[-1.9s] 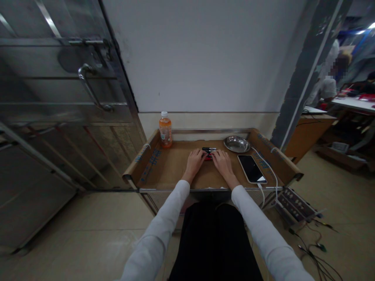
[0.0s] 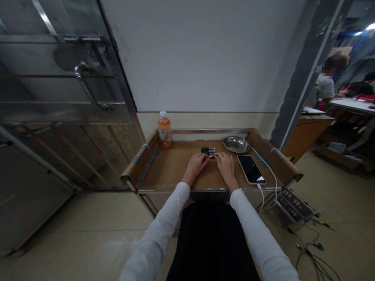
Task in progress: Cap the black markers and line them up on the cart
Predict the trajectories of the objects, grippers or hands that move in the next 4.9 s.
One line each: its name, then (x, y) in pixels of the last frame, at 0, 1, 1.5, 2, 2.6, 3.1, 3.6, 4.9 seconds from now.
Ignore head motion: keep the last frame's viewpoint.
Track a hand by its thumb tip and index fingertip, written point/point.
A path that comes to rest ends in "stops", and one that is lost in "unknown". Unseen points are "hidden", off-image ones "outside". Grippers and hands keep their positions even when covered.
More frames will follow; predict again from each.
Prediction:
red marker: (209, 157) (190, 155) stops
black marker: (209, 156) (209, 156) (209, 156) (209, 157) (210, 156) (208, 156) (196, 155) (189, 157)
left hand: (208, 160)/(207, 158) (196, 156)/(198, 155) (205, 160)/(206, 160) (208, 160)/(209, 160) (208, 161)/(210, 156) (208, 159)/(209, 158) (198, 156)/(198, 155) (200, 158)/(203, 156)
right hand: (217, 156)/(215, 156) (216, 160)/(214, 159) (214, 160)/(213, 160) (212, 160)/(210, 160) (216, 156)/(215, 154) (217, 157)/(215, 156) (214, 160)/(210, 149) (215, 159)/(214, 158)

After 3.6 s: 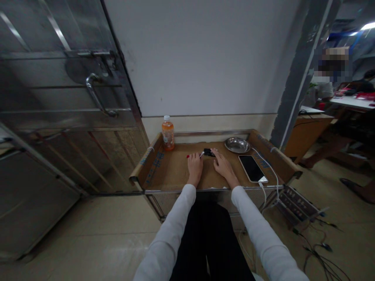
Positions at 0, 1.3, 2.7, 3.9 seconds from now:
left hand: (201, 157)/(200, 157) (203, 159)/(205, 157) (210, 160)/(212, 159) (213, 161)/(213, 154)
right hand: (216, 161)/(212, 150) (217, 160)/(216, 159) (217, 159)/(215, 159) (221, 156)/(219, 155)

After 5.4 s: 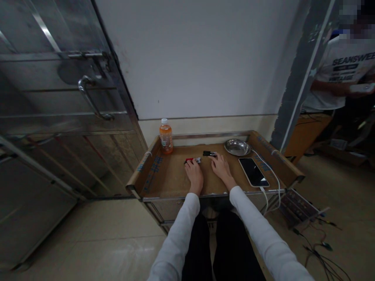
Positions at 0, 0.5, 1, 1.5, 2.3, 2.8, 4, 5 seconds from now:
black marker: (210, 155) (210, 155) (210, 155) (210, 155) (210, 155) (211, 155) (206, 158) (190, 165)
left hand: (194, 165)/(195, 163) (204, 163)/(206, 159) (208, 160)/(210, 158) (210, 161)/(211, 160) (210, 161)/(212, 161) (210, 161)/(213, 157) (208, 162)/(208, 160) (199, 165)/(199, 161)
right hand: (213, 162)/(209, 157) (216, 161)/(211, 156) (217, 161)/(215, 159) (217, 162)/(216, 160) (219, 161)/(217, 161) (216, 162)/(214, 160) (214, 161)/(209, 154) (210, 159)/(208, 157)

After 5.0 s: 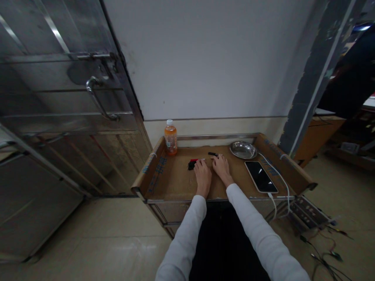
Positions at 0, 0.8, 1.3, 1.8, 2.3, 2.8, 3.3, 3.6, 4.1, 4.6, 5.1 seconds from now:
black marker: (215, 155) (216, 154) (216, 154) (216, 154) (219, 155) (219, 162) (213, 164) (201, 163) (198, 167) (197, 171) (197, 171)
left hand: (204, 167)/(204, 163) (214, 166)/(216, 164) (212, 165)/(216, 164) (214, 164)/(218, 161) (219, 161)/(221, 154) (220, 167)/(221, 165) (214, 166)/(215, 164) (205, 167)/(204, 164) (202, 171)/(200, 166) (212, 172)/(215, 171) (212, 173)/(215, 171)
right hand: (215, 162)/(213, 159) (222, 162)/(221, 159) (223, 164)/(221, 163) (221, 165)/(220, 163) (225, 161)/(223, 159) (226, 163)/(223, 160) (222, 165)/(217, 160) (218, 168)/(215, 155) (220, 169)/(218, 165) stops

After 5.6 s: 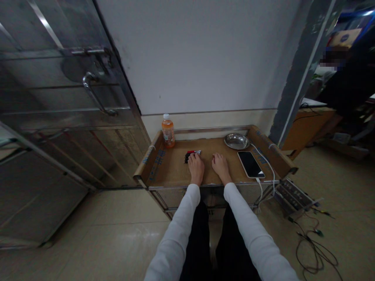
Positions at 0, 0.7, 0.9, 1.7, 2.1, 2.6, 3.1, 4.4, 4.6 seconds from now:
black marker: (192, 160) (208, 158) (211, 153) (208, 156) (209, 155) (210, 156) (210, 154) stops
left hand: (198, 160)/(198, 156) (205, 160)/(207, 157) (203, 157)/(204, 149) (199, 152)/(197, 148) (205, 157)/(206, 155) (208, 159)/(208, 158) (208, 158)/(208, 158) (206, 160)/(207, 158) (203, 158)/(205, 156)

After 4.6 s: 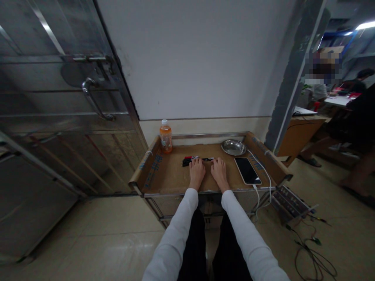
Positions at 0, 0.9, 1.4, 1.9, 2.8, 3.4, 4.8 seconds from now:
black marker: (189, 165) (199, 161) (205, 161) (203, 161) (207, 161) stops
left hand: (201, 164)/(202, 162) (198, 162)/(199, 159) (206, 162)/(206, 157) (197, 159)/(197, 156) (202, 163)/(205, 162) unknown

